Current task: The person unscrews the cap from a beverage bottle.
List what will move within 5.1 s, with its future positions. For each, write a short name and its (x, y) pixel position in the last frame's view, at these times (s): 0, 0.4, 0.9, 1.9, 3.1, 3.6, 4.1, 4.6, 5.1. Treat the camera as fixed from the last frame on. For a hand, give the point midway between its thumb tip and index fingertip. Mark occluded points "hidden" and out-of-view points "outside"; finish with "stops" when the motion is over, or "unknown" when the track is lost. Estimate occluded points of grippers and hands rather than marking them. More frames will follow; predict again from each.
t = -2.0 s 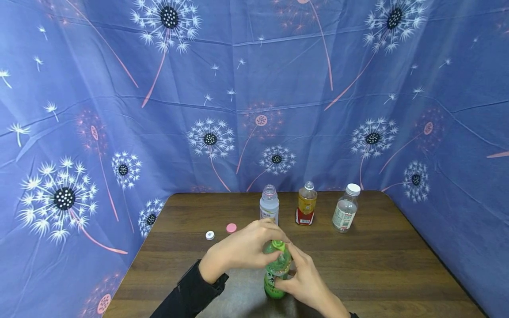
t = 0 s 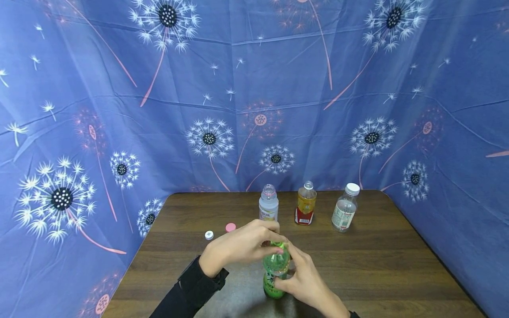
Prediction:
green plastic bottle: (275, 270) (276, 270) (276, 270) (285, 265) (376, 231) (387, 226) (387, 219) stops
green bottle cap: (278, 245) (279, 245) (277, 243) (290, 238) (390, 207) (403, 201) (401, 195) stops
left hand: (287, 253) (287, 253) (285, 250) (240, 254) (213, 255) (211, 258) (210, 260) stops
right hand: (276, 265) (276, 264) (276, 265) (288, 257) (389, 222) (402, 216) (401, 210) (401, 208) (407, 201)

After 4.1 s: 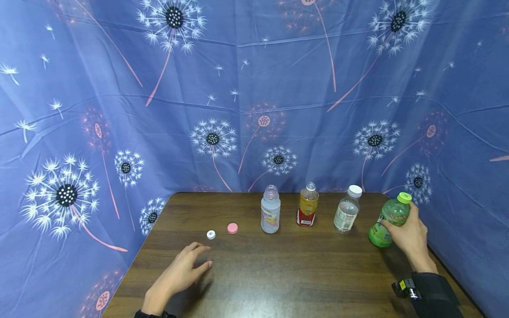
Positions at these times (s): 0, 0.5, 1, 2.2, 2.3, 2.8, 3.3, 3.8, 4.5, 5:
bottle with red and gold label: (308, 205) (308, 205) (308, 205) (308, 205) (308, 205) (308, 205) (308, 205) (310, 206) (316, 210) (311, 221)
left hand: (212, 259) (212, 261) (212, 262) (213, 261) (213, 261) (213, 263) (216, 265) (216, 265) (223, 257) (224, 251)
right hand: (404, 213) (404, 211) (410, 203) (329, 177) (324, 179) (315, 190) (310, 198) (313, 200) (318, 204) (311, 215)

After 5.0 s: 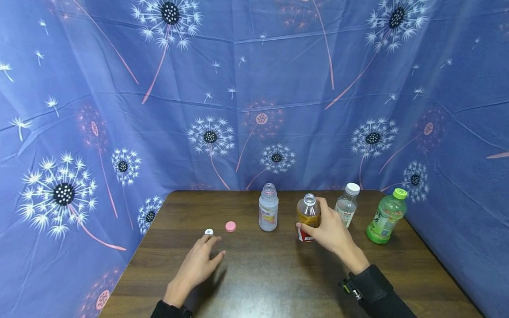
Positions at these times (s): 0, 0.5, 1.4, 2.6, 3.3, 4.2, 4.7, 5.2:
bottle with red and gold label: (308, 219) (297, 239) (278, 273) stops
small white bottle cap: (209, 232) hidden hidden (214, 228) (247, 224) (285, 255) stops
left hand: (222, 248) (222, 242) (220, 230) (212, 233) (254, 225) (291, 259) (287, 258) (286, 258)
right hand: (308, 213) (295, 235) (275, 267) stops

